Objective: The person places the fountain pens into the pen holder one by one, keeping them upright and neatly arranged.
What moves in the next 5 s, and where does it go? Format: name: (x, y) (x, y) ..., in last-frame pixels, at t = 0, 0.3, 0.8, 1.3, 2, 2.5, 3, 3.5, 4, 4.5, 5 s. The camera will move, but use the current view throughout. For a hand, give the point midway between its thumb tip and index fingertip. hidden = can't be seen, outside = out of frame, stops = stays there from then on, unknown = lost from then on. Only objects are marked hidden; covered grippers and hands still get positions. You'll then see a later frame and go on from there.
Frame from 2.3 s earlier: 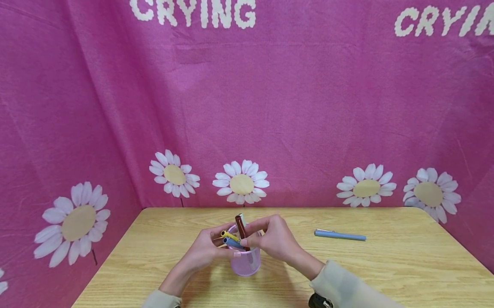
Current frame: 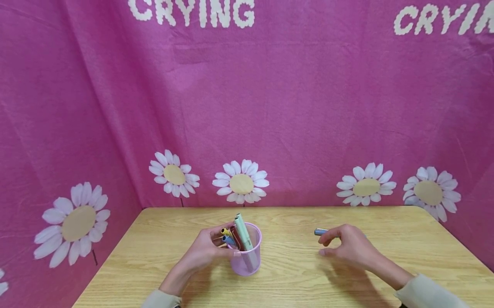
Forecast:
gray-blue fountain pen: (337, 234) (337, 234) (337, 234) (339, 234) (337, 236) (337, 250) (337, 258) (338, 258) (337, 257) (336, 258) (333, 259)
right hand: (318, 245) (325, 245) (334, 238) (330, 230) (327, 235) (329, 248) (331, 256) (332, 257) (332, 256) (331, 257) (327, 257)

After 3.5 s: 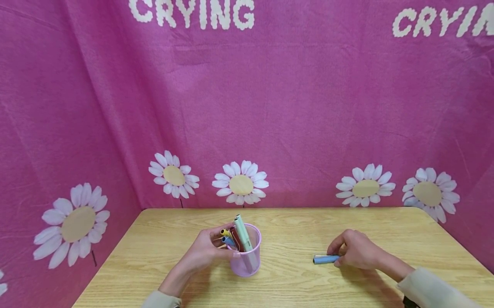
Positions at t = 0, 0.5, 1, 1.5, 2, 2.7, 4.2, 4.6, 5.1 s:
gray-blue fountain pen: (337, 258) (337, 258) (336, 259) (333, 259) (329, 255) (321, 252) (295, 243) (286, 237) (275, 227)
right hand: (332, 258) (331, 257) (330, 258) (326, 258) (324, 254) (315, 248) (289, 237) (282, 232) (273, 221)

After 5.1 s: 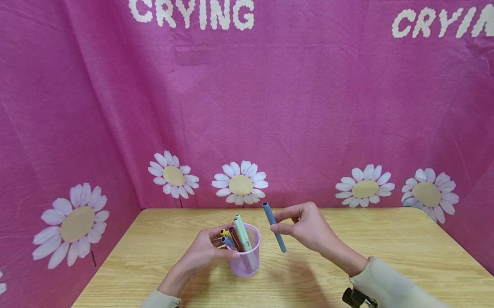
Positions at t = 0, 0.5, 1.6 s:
gray-blue fountain pen: (275, 228) (258, 217) (249, 225)
right hand: (272, 221) (258, 211) (248, 216)

